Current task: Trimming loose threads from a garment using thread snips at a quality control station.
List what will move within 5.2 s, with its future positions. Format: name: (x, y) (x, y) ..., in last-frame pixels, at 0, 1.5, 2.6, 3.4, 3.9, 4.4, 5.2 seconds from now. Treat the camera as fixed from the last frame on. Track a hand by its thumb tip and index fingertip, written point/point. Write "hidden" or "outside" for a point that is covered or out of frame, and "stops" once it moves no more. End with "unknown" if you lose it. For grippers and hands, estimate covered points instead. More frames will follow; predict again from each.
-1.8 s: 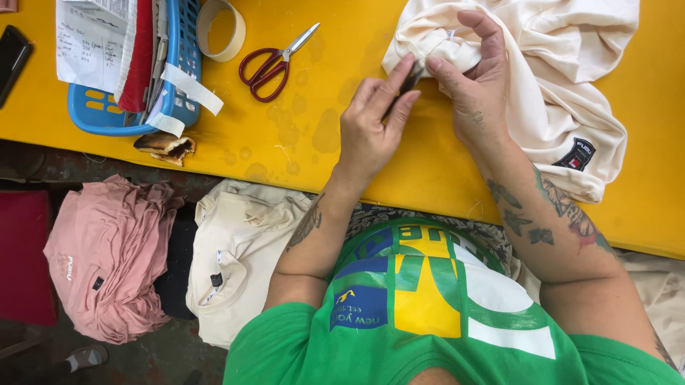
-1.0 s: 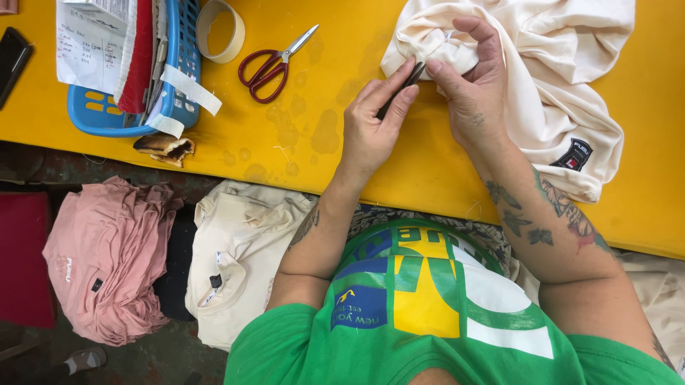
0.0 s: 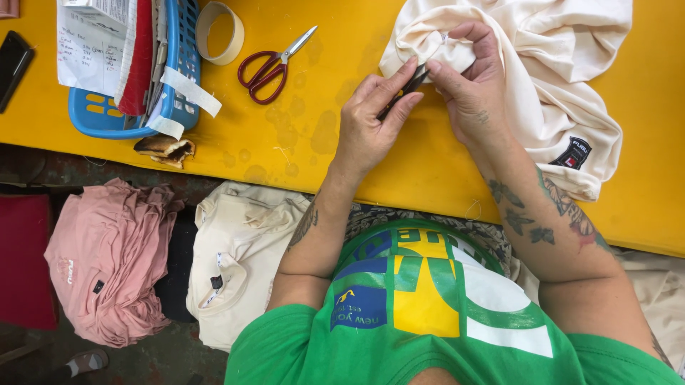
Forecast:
black thread snips: (408, 86) (408, 84) (407, 82) (412, 86) (375, 69) (370, 57) (403, 89)
left hand: (418, 99)/(412, 63) (417, 97)/(413, 60) (417, 92)/(414, 58) (420, 99)/(417, 63) (407, 72)/(383, 38) (402, 63)/(388, 39) (415, 99)/(404, 67)
right hand: (429, 62)/(457, 37) (434, 57)/(460, 40) (431, 59)/(455, 36) (434, 56)/(457, 37) (431, 59)/(450, 35) (425, 65)/(455, 41) (429, 58)/(449, 24)

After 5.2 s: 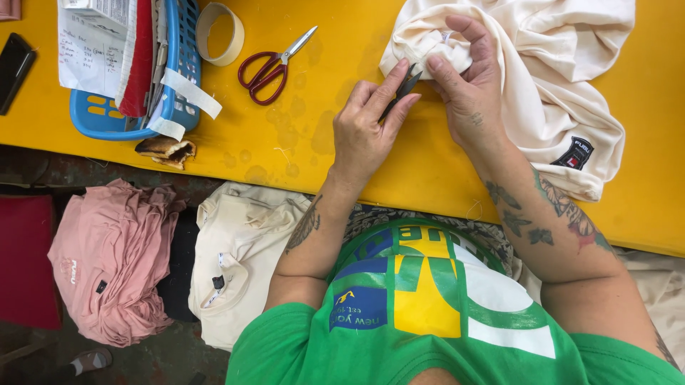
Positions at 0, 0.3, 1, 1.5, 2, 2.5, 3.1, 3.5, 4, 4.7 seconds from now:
black thread snips: (404, 89) (405, 88) (398, 98) (398, 99) (370, 85) (390, 78) (387, 75) (380, 65) (377, 56) (393, 83)
left hand: (415, 99)/(405, 67) (415, 99)/(405, 66) (405, 107)/(408, 80) (402, 111)/(404, 77) (395, 102)/(384, 63) (401, 82)/(402, 59) (400, 83)/(400, 64) (400, 84)/(396, 65) (398, 80)/(396, 65) (402, 85)/(395, 74)
right hand: (430, 58)/(450, 23) (427, 60)/(448, 27) (421, 73)/(433, 37) (419, 77)/(430, 28) (417, 75)/(435, 21) (407, 86)/(435, 20) (406, 86)/(436, 22) (403, 87)/(434, 30) (407, 83)/(440, 25) (413, 73)/(437, 28)

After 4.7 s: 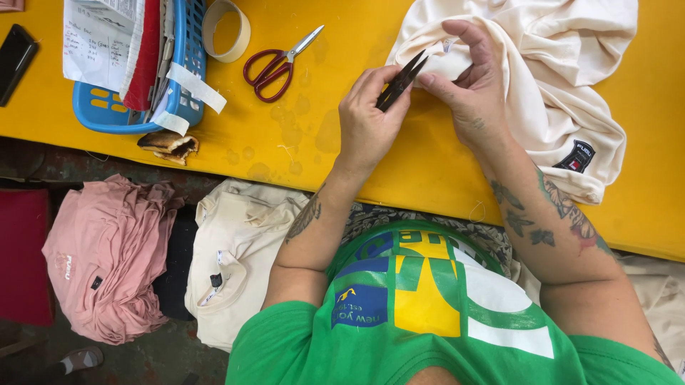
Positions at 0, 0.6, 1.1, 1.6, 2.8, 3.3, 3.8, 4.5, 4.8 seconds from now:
black thread snips: (400, 82) (412, 80) (424, 82) (403, 75) (406, 79) (403, 76) (409, 78) (389, 65) (384, 62)
left hand: (410, 85)/(403, 74) (408, 90)/(409, 75) (413, 82)/(413, 70) (414, 78)/(411, 70) (408, 87)/(406, 79) (410, 80)/(405, 71) (415, 84)/(411, 80) (411, 74)/(397, 59) (406, 75)/(396, 65)
right hand: (420, 74)/(445, 29) (424, 71)/(441, 43) (429, 69)/(449, 35) (429, 68)/(446, 34) (424, 69)/(457, 26) (420, 72)/(446, 29) (426, 65)/(451, 44) (426, 66)/(446, 39) (428, 64)/(447, 38)

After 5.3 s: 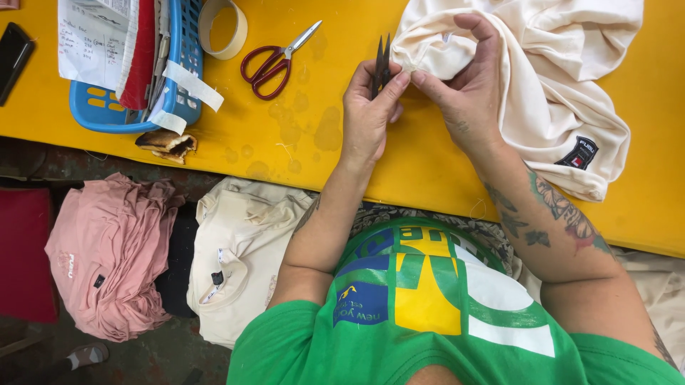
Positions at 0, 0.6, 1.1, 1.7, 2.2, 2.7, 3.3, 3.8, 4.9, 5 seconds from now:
black thread snips: (381, 65) (383, 89) (404, 94) (400, 92) (410, 93) (398, 97) (399, 95) (402, 87) (374, 52) (377, 49)
left hand: (405, 77)/(395, 74) (411, 79)/(396, 73) (410, 106)/(403, 74) (408, 100)/(401, 69) (411, 102)/(414, 73) (407, 105)/(406, 74) (409, 103)/(407, 73) (414, 96)/(411, 64) (405, 62)/(391, 46) (404, 63)/(395, 46)
right hand: (415, 73)/(460, 25) (424, 65)/(464, 42) (430, 60)/(466, 14) (427, 64)/(463, 16) (426, 66)/(455, 23) (428, 62)/(450, 17) (428, 62)/(449, 18) (428, 65)/(448, 29) (422, 63)/(452, 30) (422, 62)/(455, 22)

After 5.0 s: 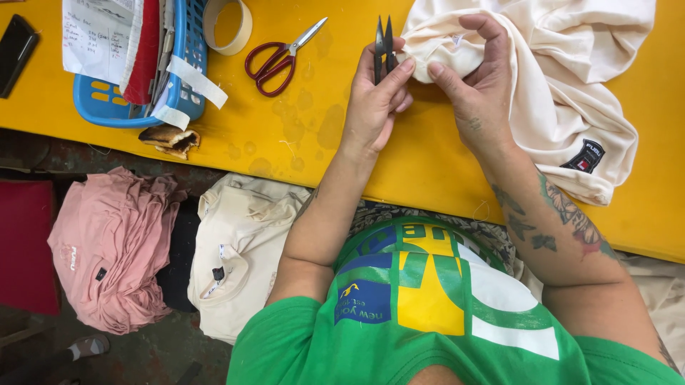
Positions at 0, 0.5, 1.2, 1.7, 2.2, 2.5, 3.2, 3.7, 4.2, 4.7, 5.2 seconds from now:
black thread snips: (383, 49) (384, 45) (415, 86) (416, 86) (417, 86) (416, 86) (421, 72) (417, 83) (412, 89) (377, 85) (389, 55)
left hand: (411, 64)/(402, 47) (413, 63)/(406, 46) (420, 101)/(415, 69) (420, 102)/(417, 71) (417, 102)/(416, 71) (419, 102)/(417, 70) (414, 86)/(427, 60) (424, 98)/(422, 65) (414, 104)/(419, 70) (400, 95)/(402, 58) (412, 64)/(393, 36)
right hand: (430, 64)/(464, 24) (428, 65)/(461, 31) (440, 62)/(476, 16) (440, 64)/(475, 16) (440, 64)/(474, 16) (439, 63)/(472, 18) (445, 55)/(474, 9) (443, 59)/(469, 15) (437, 66)/(457, 23) (442, 65)/(453, 20) (434, 63)/(471, 31)

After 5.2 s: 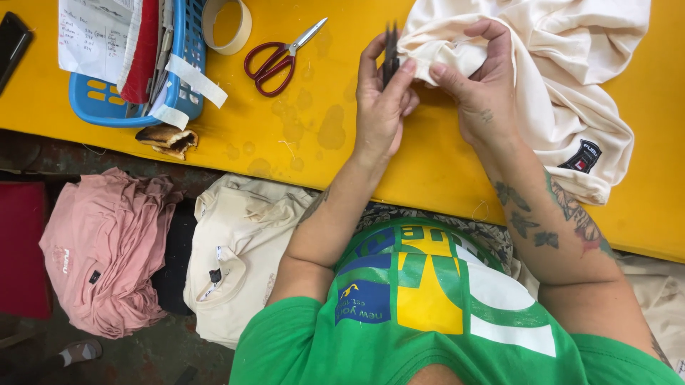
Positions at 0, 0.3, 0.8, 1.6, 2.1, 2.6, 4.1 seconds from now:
black thread snips: (390, 56) (377, 56) (379, 55) (375, 56) (398, 69) (397, 67) outside
cream T-shirt with black label: (537, 78) (537, 78) (536, 78) (535, 76) (537, 78) (538, 78) (473, 58)
left hand: (412, 65)/(394, 37) (398, 60)/(386, 34) (411, 64)/(388, 35) (408, 62)/(385, 35) (426, 86)/(400, 37) (423, 88)/(403, 35) outside
right hand: (435, 65)/(472, 33) (441, 56)/(467, 26) (427, 71)/(465, 22) (422, 75)/(470, 10) (434, 66)/(467, 26) (436, 70)/(467, 41) (617, 10)/outside

